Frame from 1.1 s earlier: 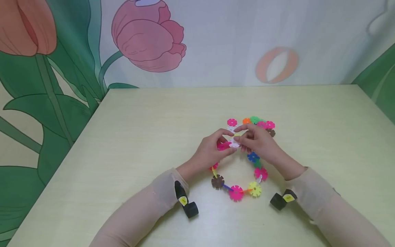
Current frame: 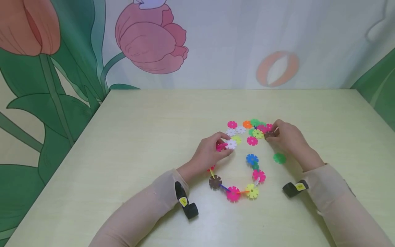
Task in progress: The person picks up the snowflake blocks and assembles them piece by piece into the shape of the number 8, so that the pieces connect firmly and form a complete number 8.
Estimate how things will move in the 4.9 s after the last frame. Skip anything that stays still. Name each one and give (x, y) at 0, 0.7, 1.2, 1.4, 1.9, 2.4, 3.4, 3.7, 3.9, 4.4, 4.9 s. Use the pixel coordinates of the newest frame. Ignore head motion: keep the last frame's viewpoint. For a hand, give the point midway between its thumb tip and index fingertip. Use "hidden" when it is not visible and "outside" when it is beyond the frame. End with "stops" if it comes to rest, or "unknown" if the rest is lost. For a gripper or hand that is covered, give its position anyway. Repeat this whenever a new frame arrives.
brown snowflake block: (270, 134) (254, 132) (238, 142) (236, 143) (233, 141) (229, 139) (229, 139) (230, 140) (230, 141) (232, 144) (233, 145)
white snowflake block: (231, 144) (229, 142) (228, 141) (228, 141) (226, 140) (220, 138) hidden hidden hidden hidden hidden
left hand: (229, 144) (227, 142) (227, 140) (226, 140) (225, 141) (224, 138) (223, 137) (224, 138) (225, 138) (226, 142) (227, 143)
right hand: (264, 135) (252, 134) (238, 144) (236, 145) (233, 144) (236, 143) (245, 154) (241, 148) (237, 147) (234, 148) (233, 149)

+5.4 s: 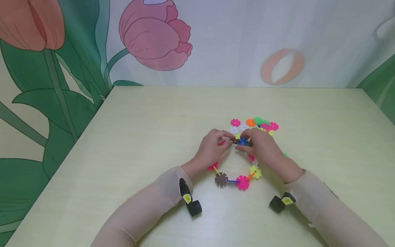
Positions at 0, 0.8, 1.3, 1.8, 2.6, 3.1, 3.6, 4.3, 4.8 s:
multicolored snowflake block ring: (235, 163) (237, 163) (235, 161) (233, 160) (233, 159) (223, 149) (216, 142) stops
brown snowflake block: (236, 141) (235, 143) (235, 142) (232, 142) (233, 141) (221, 133) (213, 126) stops
white snowflake block: hidden hidden (228, 142) (225, 141) (225, 141) (214, 134) (206, 127) stops
left hand: (231, 139) (231, 155) (224, 175) (225, 175) (227, 173) (220, 164) (213, 156) (224, 154) (222, 154)
right hand: (235, 143) (241, 147) (231, 178) (233, 176) (230, 173) (225, 163) (244, 147) (271, 157) (274, 155)

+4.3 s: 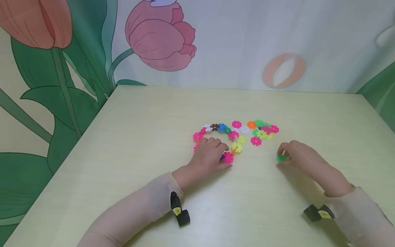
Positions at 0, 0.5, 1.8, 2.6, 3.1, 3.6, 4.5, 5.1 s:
brown snowflake block: (215, 127) (218, 126) (221, 126) (226, 125) (229, 126) (229, 126) (226, 126) (226, 126)
green snowflake block: (282, 158) (282, 158) (251, 147) (240, 149) (238, 150) (236, 151) stops
white snowflake block: (208, 128) (211, 126) (214, 124) (220, 124) (223, 123) (224, 123) (220, 123) (220, 123)
left hand: (226, 155) (224, 155) (233, 150) stops
right hand: (271, 159) (275, 157) (250, 148) (239, 150) (236, 151) (233, 151) (251, 140) (250, 141)

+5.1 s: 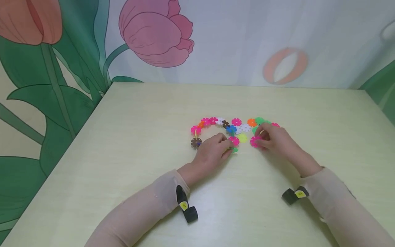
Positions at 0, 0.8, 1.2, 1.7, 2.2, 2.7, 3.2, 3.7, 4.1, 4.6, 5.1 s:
pink snowflake block: (256, 141) (244, 150) (242, 152) (241, 151) (240, 152) (237, 152) stops
yellow snowflake block: (243, 138) (243, 138) (243, 138) (243, 138) (243, 138) (241, 138) (243, 139) (246, 141) (248, 148) (246, 152) (243, 152)
right hand: (250, 139) (240, 147) (238, 147) (237, 146) (241, 144) (241, 136) (241, 137) (246, 141) (247, 148) (245, 152) (242, 153)

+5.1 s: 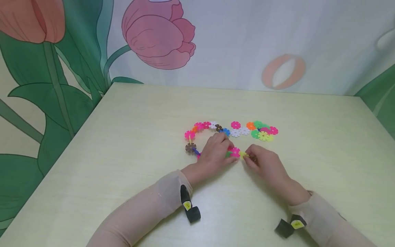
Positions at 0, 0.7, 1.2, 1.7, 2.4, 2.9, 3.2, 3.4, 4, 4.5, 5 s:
multicolored snowflake block ring: (210, 143) (208, 143) (203, 143) (203, 143) (203, 143) (203, 142) (203, 142) (202, 143) (200, 145) stops
brown snowflake block: (219, 128) (215, 126) (210, 126) (209, 126) (210, 126) (210, 126) (210, 126) (209, 126) (205, 128) stops
yellow snowflake block: (243, 154) (243, 151) (241, 150) (241, 151) (240, 150) (240, 150) (239, 149) (237, 149) hidden hidden hidden
yellow snowflake block: (263, 136) (263, 136) (263, 136) (263, 135) (260, 141) (248, 148) (246, 149) stops
white snowflake block: (213, 125) (210, 124) (204, 123) (204, 124) (204, 124) (204, 124) (204, 124) (203, 124) (199, 126) stops
left hand: (232, 151) (236, 144) (235, 145) (235, 146) (234, 146) (234, 146) (235, 145) (236, 144) (239, 144) stops
right hand: (242, 156) (241, 151) (247, 148) (260, 135) (257, 139) (247, 144) (245, 145) (244, 145) (243, 144) (246, 136) (243, 127)

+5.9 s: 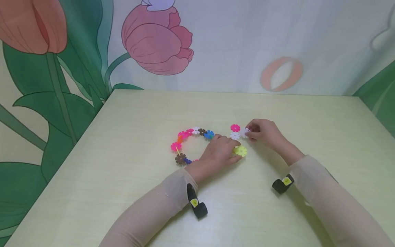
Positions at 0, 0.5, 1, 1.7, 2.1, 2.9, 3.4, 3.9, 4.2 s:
multicolored snowflake block ring: (197, 149) (197, 149) (196, 149) (195, 150) (194, 152) (204, 165) (221, 185) (231, 196) (230, 200)
brown snowflake block: (202, 132) (202, 132) (200, 131) (198, 133) (196, 135) (194, 147) (202, 171) (208, 188) (207, 194)
pink snowflake block: hidden hidden hidden hidden hidden hidden (235, 155) (232, 160) (228, 163)
yellow snowflake block: (241, 151) (241, 150) (240, 147) (239, 145) (238, 146) (239, 142) (238, 143) (233, 145) (230, 151)
white snowflake block: (245, 132) (251, 135) (252, 147) (247, 149) (245, 149) (248, 141) (245, 137) (237, 138) (235, 141)
white snowflake block: (196, 130) (195, 131) (194, 131) (191, 132) (190, 133) (187, 149) (197, 180) (207, 198) (206, 205)
left hand: (237, 149) (237, 148) (237, 145) (235, 144) (234, 145) (232, 141) (234, 146) (230, 137) (233, 142)
right hand: (242, 132) (248, 138) (249, 149) (244, 152) (243, 151) (246, 142) (243, 138) (237, 138) (234, 141)

